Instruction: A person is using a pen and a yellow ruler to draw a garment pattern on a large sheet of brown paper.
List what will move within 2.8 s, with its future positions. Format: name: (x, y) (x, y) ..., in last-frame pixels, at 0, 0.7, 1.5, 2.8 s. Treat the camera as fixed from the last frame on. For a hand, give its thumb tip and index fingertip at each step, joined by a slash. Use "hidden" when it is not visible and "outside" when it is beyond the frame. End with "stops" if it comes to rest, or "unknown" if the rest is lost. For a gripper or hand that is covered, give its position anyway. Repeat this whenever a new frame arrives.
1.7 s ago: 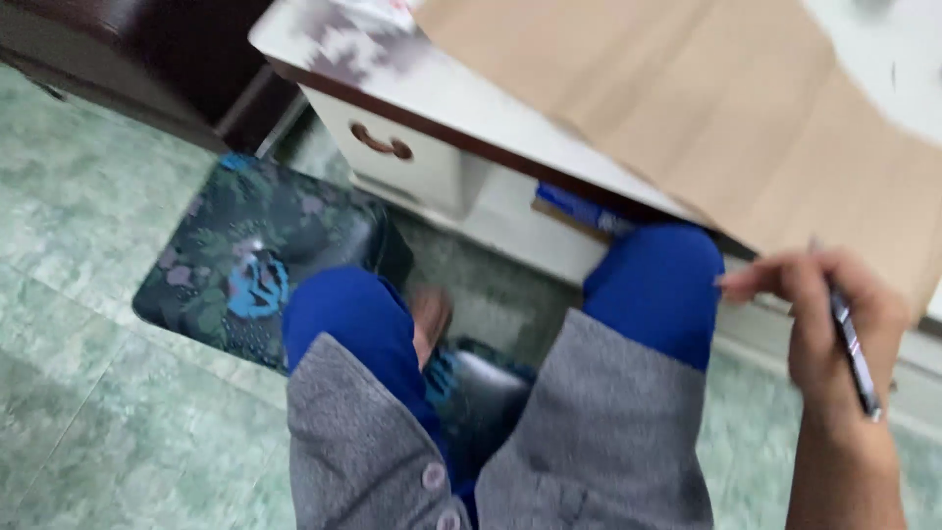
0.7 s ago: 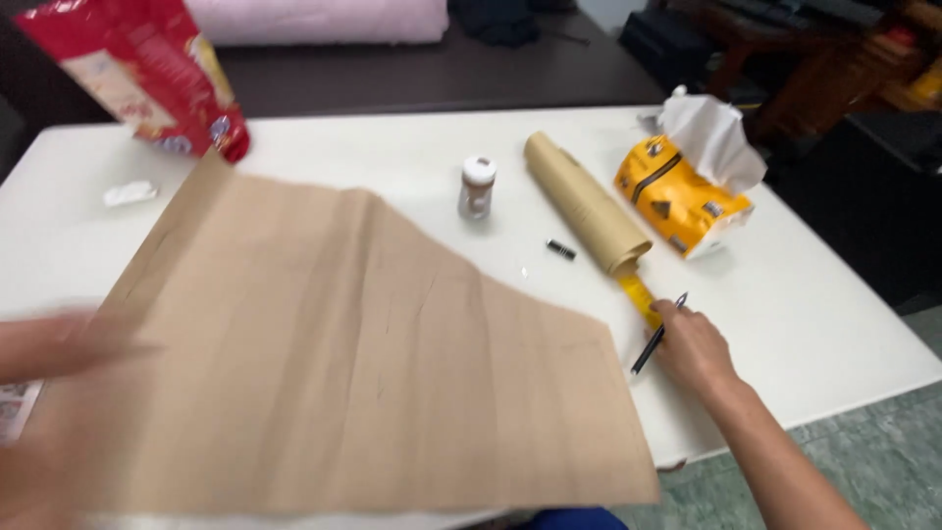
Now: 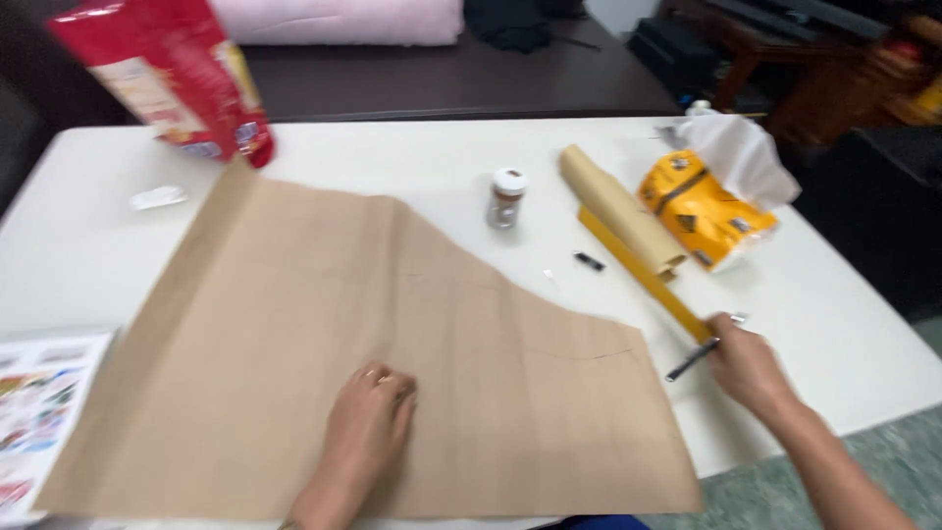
black pen: (704, 349) (551, 365) (478, 400) (545, 441)
yellow ruler: (680, 312) (531, 331) (455, 380) (353, 449)
large brown paper sheet: (368, 361) (360, 367) (387, 372) (414, 352)
left hand: (409, 395)/(412, 390) (320, 417)/(334, 403) (411, 488)/(403, 464) (194, 507)/(163, 478)
right hand: (718, 358)/(708, 333) (561, 363)/(548, 343) (490, 404)/(463, 372) (509, 456)/(512, 413)

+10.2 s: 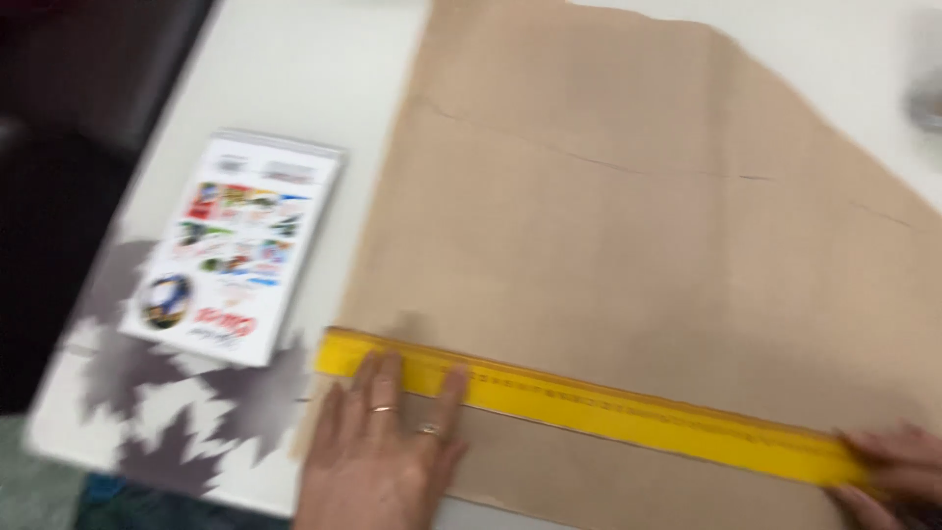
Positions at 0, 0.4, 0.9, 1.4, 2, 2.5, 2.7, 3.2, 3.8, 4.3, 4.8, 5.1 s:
black pen: hidden outside outside (772, 381) (380, 298) (432, 303) (529, 322) (840, 403) outside (938, 513) (925, 506) (922, 503)
yellow ruler: (618, 414) (598, 414) (612, 412) (652, 419) (644, 420) (643, 404) (644, 403) (602, 399) (590, 398) (622, 420) (629, 443) (633, 449)
left hand: (465, 445)/(457, 370) (490, 498)/(479, 373) outside/(533, 387) outside/(565, 393) outside/(533, 401) (566, 521)/(526, 396) (565, 526)/(545, 402) (556, 529)/(555, 380) outside/(528, 376) (504, 432)/(495, 364) (522, 456)/(496, 384) (524, 462)/(500, 395)
right hand: (828, 479)/(869, 473) (848, 502)/(881, 496) (857, 503)/(890, 498) (616, 336)/(552, 341) (332, 319)/(329, 316) (389, 323)/(383, 326) (479, 341)/(471, 343) (769, 405)/(731, 401) (923, 433)/(873, 435) (844, 507)/(840, 461) (822, 511)/(831, 459) (821, 511)/(825, 459)

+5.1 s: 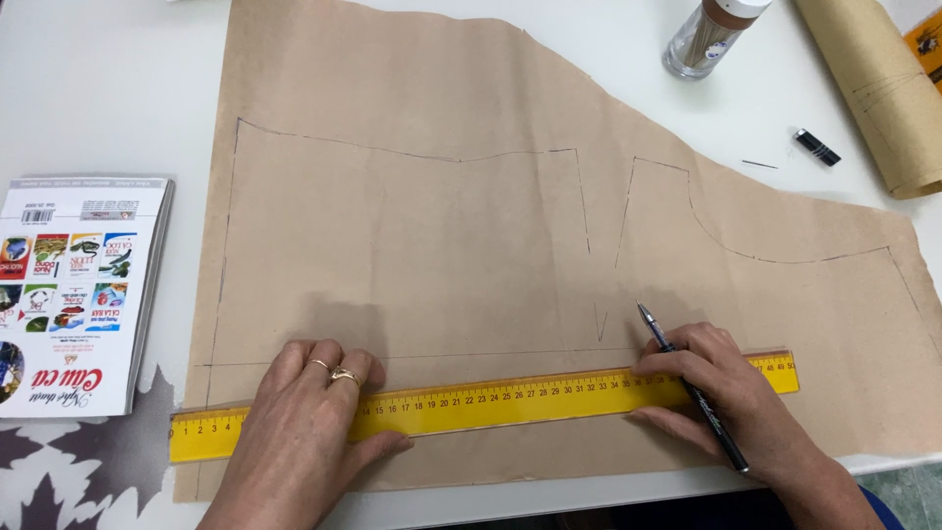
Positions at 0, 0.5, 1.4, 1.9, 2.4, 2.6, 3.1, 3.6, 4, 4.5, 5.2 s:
black pen: (693, 387) (645, 355) (538, 324) (539, 325) (536, 339) (535, 339) (535, 338) (542, 334) outside hidden hidden
yellow ruler: (493, 403) (488, 407) (463, 404) (463, 403) (460, 401) (460, 401) (461, 401) (471, 404) (486, 400) (509, 439) (507, 418)
left hand: (406, 441)/(374, 387) (426, 441)/(386, 393) (413, 403)/(418, 378) (413, 406)/(420, 375) (412, 405)/(419, 369) (408, 406)/(418, 369) (409, 407)/(418, 371) (400, 404)/(415, 381) (411, 396)/(431, 369) (623, 529)/(632, 501) (519, 447)/(509, 388)
right hand: (635, 413)/(632, 371) (592, 350)/(554, 328) (484, 334)/(475, 334) (485, 334)/(476, 334) (483, 356)/(475, 358) (479, 355)/(474, 358) (482, 356)/(473, 358) (485, 346)/(478, 345) outside outside outside/(656, 521)

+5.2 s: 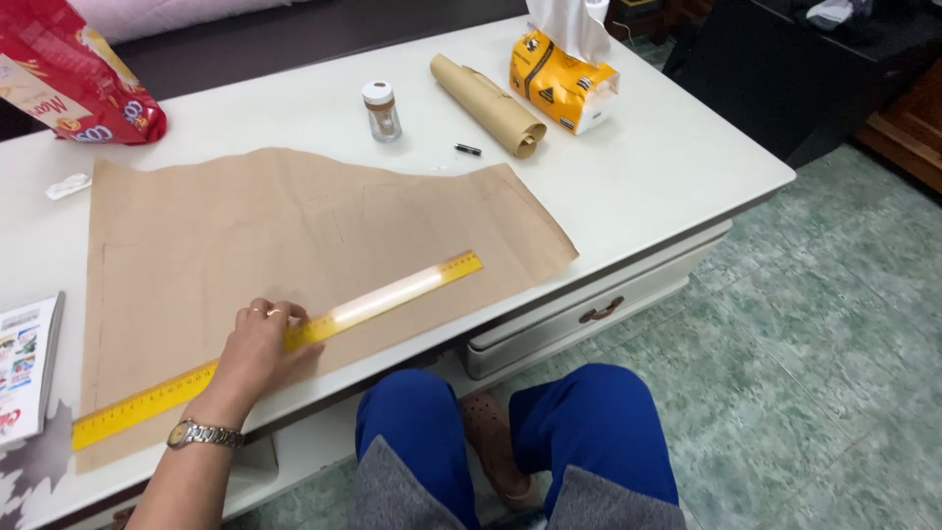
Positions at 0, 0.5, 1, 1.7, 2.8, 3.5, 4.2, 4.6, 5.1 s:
black pen: hidden (513, 371) (450, 307) (394, 270) (384, 190) stops
yellow ruler: (302, 336) (304, 326) (348, 258) (321, 265) (327, 231) (334, 240) (330, 236) stops
left hand: (314, 350)/(300, 320) (303, 330)/(318, 319) (277, 268)/(257, 219) (329, 272)/(305, 232) (342, 263)/(325, 205) (346, 284)/(326, 203) (344, 273)/(344, 216) stops
right hand: (541, 447)/(538, 438) (467, 444)/(461, 397) (420, 318)/(424, 281) (380, 267)/(370, 242) (362, 187)/(362, 193) stops

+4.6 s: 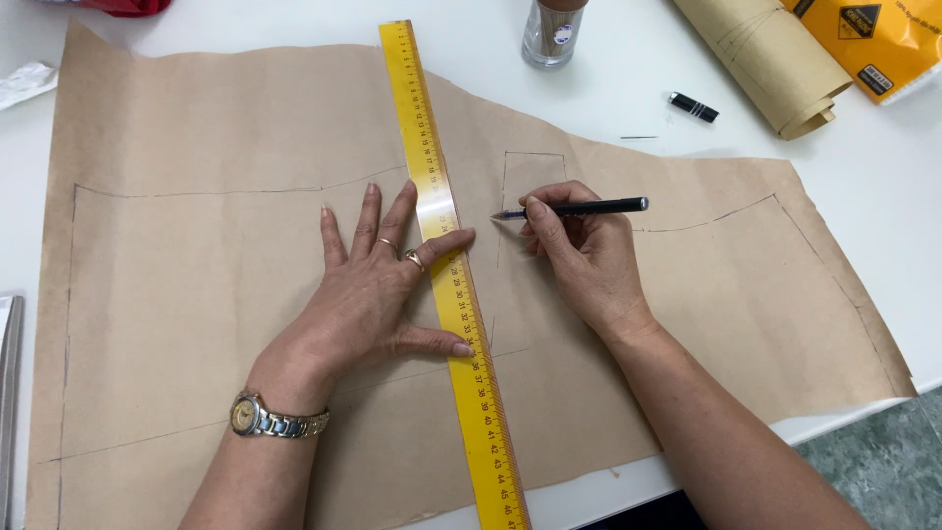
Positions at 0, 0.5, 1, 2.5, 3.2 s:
black pen: (571, 209) (572, 209) (569, 211) (542, 192) (492, 148)
left hand: (471, 356)/(475, 234) (471, 361)/(473, 232) (470, 359)/(469, 232) (476, 359)/(446, 210) (481, 354)/(447, 209)
right hand: (531, 204)/(522, 206) (530, 206)/(521, 209) (528, 207)/(516, 208) (497, 192)/(492, 192) (454, 151)/(453, 141)

